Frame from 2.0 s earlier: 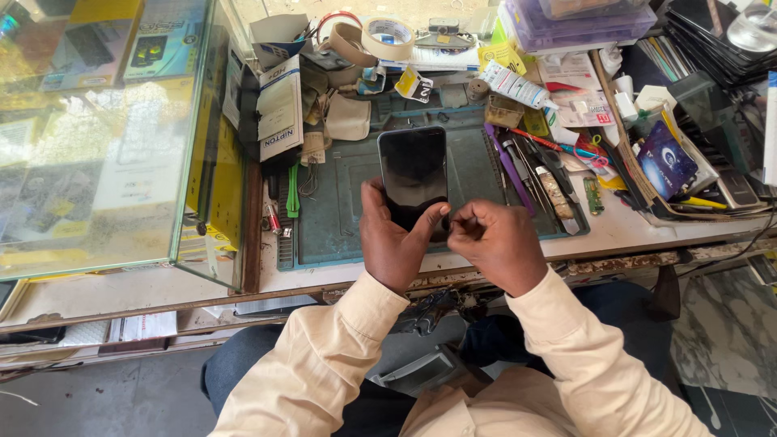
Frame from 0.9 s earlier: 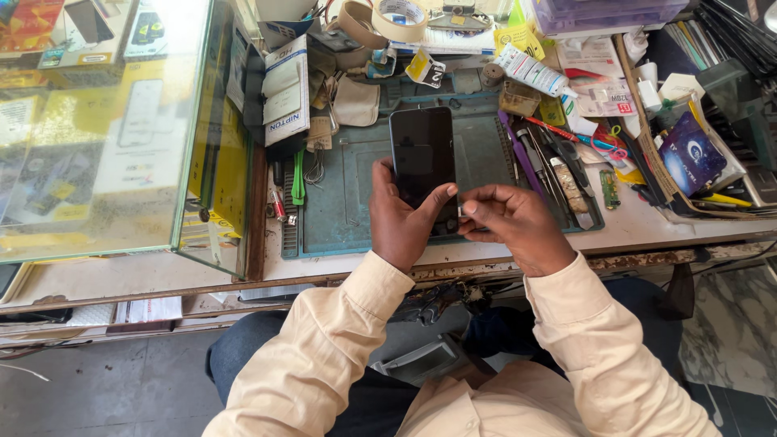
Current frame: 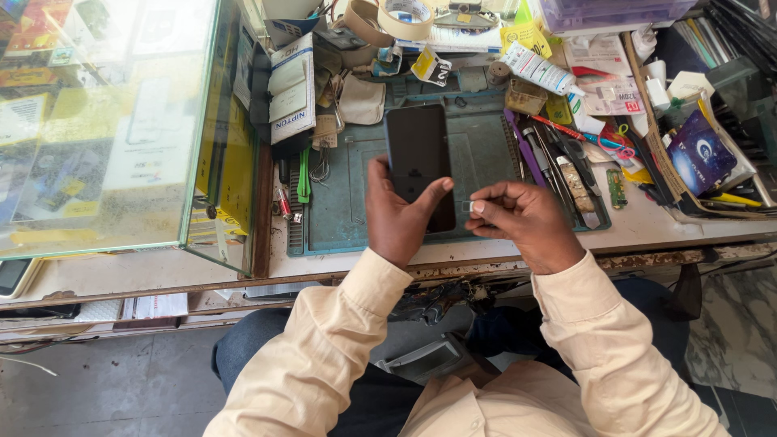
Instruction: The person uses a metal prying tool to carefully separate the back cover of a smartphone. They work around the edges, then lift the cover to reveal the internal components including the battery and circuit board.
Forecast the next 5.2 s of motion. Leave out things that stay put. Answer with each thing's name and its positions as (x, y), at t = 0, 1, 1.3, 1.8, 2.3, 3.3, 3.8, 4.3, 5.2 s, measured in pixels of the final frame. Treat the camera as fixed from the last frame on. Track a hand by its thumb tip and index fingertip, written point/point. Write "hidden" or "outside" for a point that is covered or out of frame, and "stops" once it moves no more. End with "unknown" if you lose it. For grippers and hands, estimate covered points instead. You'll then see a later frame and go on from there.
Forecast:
blue smartphone: (420, 164) (405, 168) (406, 171) (443, 213) (452, 179) (470, 197) (444, 191) (436, 201) (451, 202)
small SIM card tray: (470, 208) (474, 145) (476, 126) stops
left hand: (449, 181)/(408, 162) (429, 178)/(390, 161) (418, 172)/(394, 162) (422, 159)/(446, 170) (426, 182)/(412, 153) (451, 236)/(459, 185) (421, 188)/(420, 187) (427, 202)/(414, 197) (441, 204)/(430, 197)
right hand: (481, 207)/(475, 201) (468, 119)/(476, 115) (478, 113)/(477, 106) (493, 198)/(472, 167) (472, 205)/(496, 207) (477, 210)/(505, 161) (476, 212)/(487, 179) (512, 169)/(501, 123) (562, 151)/(585, 157)

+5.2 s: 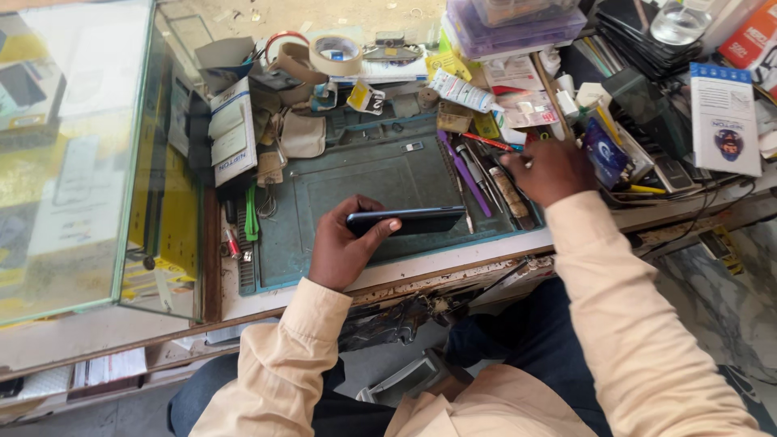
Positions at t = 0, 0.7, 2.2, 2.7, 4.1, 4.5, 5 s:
flat metal prying card: hidden hidden (496, 135) (506, 144) (497, 186) (502, 196) (489, 185)
right hand: (504, 160)/(525, 163) (521, 154)/(532, 148) (505, 137)/(509, 133) (513, 144)/(513, 139) (490, 201)/(486, 196) (501, 200)/(507, 192) (487, 205)/(498, 182)

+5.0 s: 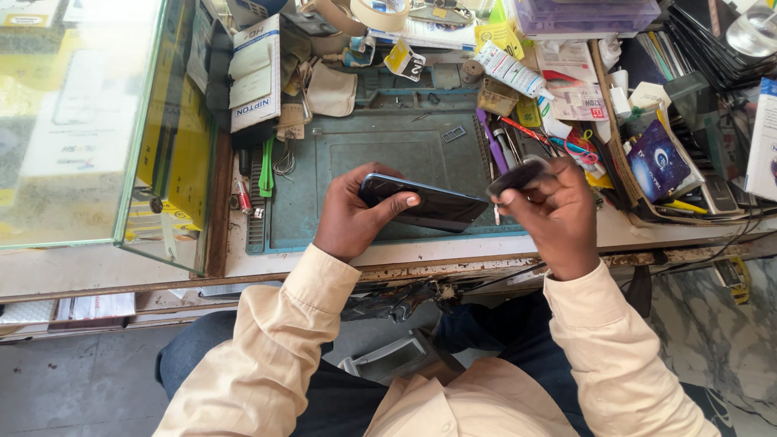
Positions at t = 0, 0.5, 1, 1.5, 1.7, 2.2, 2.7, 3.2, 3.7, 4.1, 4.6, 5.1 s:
blue smartphone: (425, 203) (426, 203) (426, 202) (425, 206) (427, 209) (428, 208) (429, 209) (431, 204) (440, 199) (442, 200) (429, 203) (430, 200)
flat metal prying card: (516, 177) (507, 198) (503, 198) (502, 212) (505, 218) (497, 226) (477, 223) (468, 215) (496, 200) (488, 205) (462, 212) (446, 202)
left hand: (415, 198)/(406, 189) (414, 200)/(406, 191) (415, 198)/(408, 189) (424, 214)/(410, 194) (429, 221)/(414, 196) (432, 218)/(420, 197) (437, 219)/(424, 200) (442, 215)/(425, 200) (444, 206)/(424, 195) (452, 209)/(431, 200) (441, 214)/(418, 207) (436, 213)/(419, 202)
right hand: (510, 197)/(527, 175) (491, 204)/(489, 191) (489, 202)/(489, 190) (490, 211)/(489, 193) (500, 222)/(492, 200) (494, 225)/(489, 205) (497, 227)/(480, 205) (491, 213)/(472, 195) (500, 209)/(491, 187) (508, 205)/(488, 187) (487, 209)/(468, 193) (467, 209)/(462, 189)

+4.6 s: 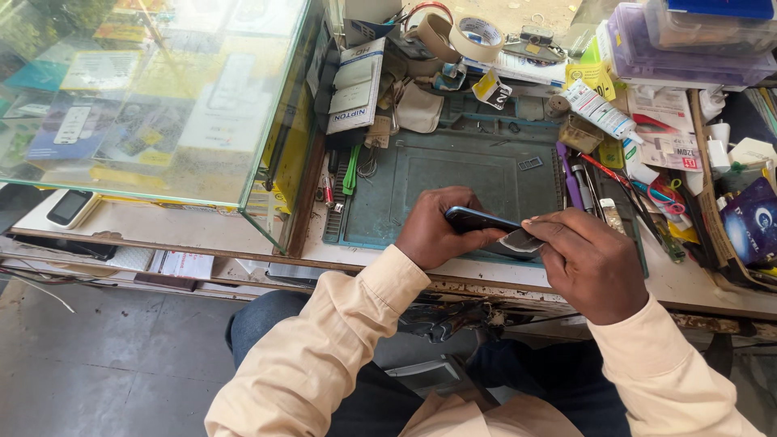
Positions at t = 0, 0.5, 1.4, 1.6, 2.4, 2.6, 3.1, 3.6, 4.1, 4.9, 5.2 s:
blue smartphone: (488, 226) (489, 223) (481, 231) (479, 232) (457, 222) (461, 212) (503, 190) (506, 196) (510, 212) (496, 277) (500, 204)
flat metal prying card: (521, 240) (507, 227) (505, 258) (505, 257) (441, 218) (450, 206) (549, 186) (533, 210) (552, 221) (523, 345) (543, 203)
left hand: (498, 239)/(476, 228) (493, 237)/(478, 223) (493, 247)/(477, 234) (492, 246)/(474, 235) (480, 231)/(468, 215) (483, 229)/(475, 207) (532, 207)/(499, 178) (529, 212)/(506, 192) (529, 230)/(519, 189) (487, 283)/(515, 253) (515, 222)/(511, 189)
right hand: (547, 242)/(530, 223) (526, 238)/(526, 217) (537, 248)/(525, 237) (536, 247)/(521, 234) (470, 223)/(465, 206) (477, 208)/(477, 197) (534, 190)/(540, 186) (555, 212)/(546, 189) (562, 229)/(564, 206) (528, 323)/(541, 321) (556, 211)/(562, 200)

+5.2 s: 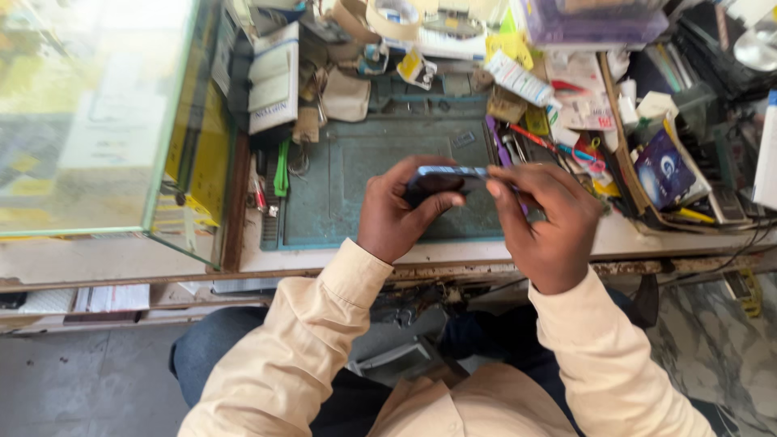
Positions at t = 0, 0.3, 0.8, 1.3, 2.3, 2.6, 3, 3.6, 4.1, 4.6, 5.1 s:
blue smartphone: (444, 183) (435, 156) (447, 159) (471, 164) (460, 204) (462, 212) (461, 214) (457, 208) (431, 213) (416, 210) (405, 203)
flat metal prying card: (483, 177) (470, 134) (476, 158) (464, 180) (506, 199) (502, 215) (504, 221) (460, 212) (471, 216) (434, 218) (407, 215)
left hand: (460, 199)/(452, 167) (472, 171)/(431, 128) (479, 170)/(440, 149) (504, 189)/(468, 162) (446, 222)/(438, 199) (443, 226)/(434, 206) (443, 227)/(432, 209) (442, 225)/(433, 206) (424, 236)/(430, 202) (416, 223)/(425, 206) (427, 223)/(424, 200)
right hand: (496, 183)/(500, 172) (479, 146)/(484, 134) (501, 148)/(493, 135) (506, 163)/(481, 150) (495, 207)/(506, 209) (489, 214)/(496, 210) (494, 215)/(495, 209) (486, 213)/(483, 205) (502, 217)/(489, 203) (469, 213)/(451, 204) (439, 209)/(424, 198)

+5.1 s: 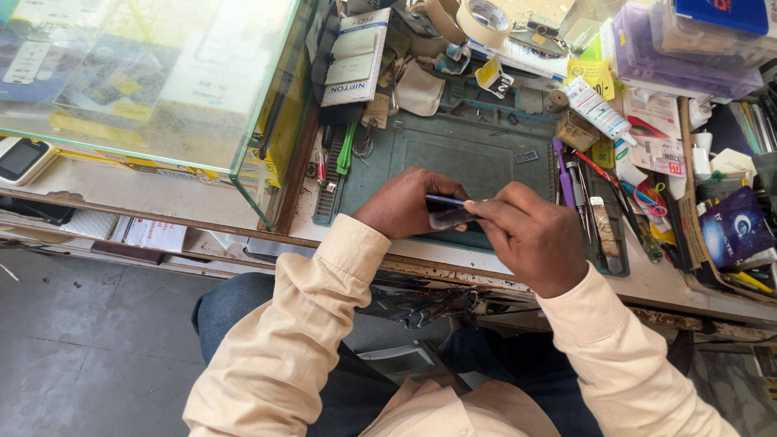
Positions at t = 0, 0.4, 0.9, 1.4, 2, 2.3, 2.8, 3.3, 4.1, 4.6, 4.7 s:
blue smartphone: (447, 205) (475, 203) (447, 179) (475, 189) (485, 183) (435, 170) (431, 175) (432, 176) (436, 181) (447, 175) (455, 178)
flat metal prying card: (452, 217) (508, 191) (562, 205) (574, 213) (636, 215) (631, 233) (644, 225) stops
thin metal spudger: (557, 194) (557, 194) (557, 194) (557, 194) (557, 194) (557, 194) (557, 194) (554, 214) (620, 271) (563, 272) (551, 267)
left hand: (464, 230)/(466, 207) (461, 214)/(457, 188) (465, 178)/(456, 159) (487, 195)/(482, 174) (499, 211)/(484, 156) (460, 165)/(440, 134) (440, 156)/(413, 115) (437, 153)/(418, 128) (439, 153)/(425, 134) (437, 156)/(428, 137) (453, 166)/(440, 137)
right hand: (482, 219)/(471, 205) (509, 201)/(512, 187) (556, 207)/(556, 199) (545, 206)/(548, 193) (614, 210)/(630, 193) (608, 235)/(641, 209) (537, 227)/(553, 235) (536, 228)/(547, 234) (565, 243)/(562, 250) (519, 230)/(489, 223) (479, 238)/(484, 212)

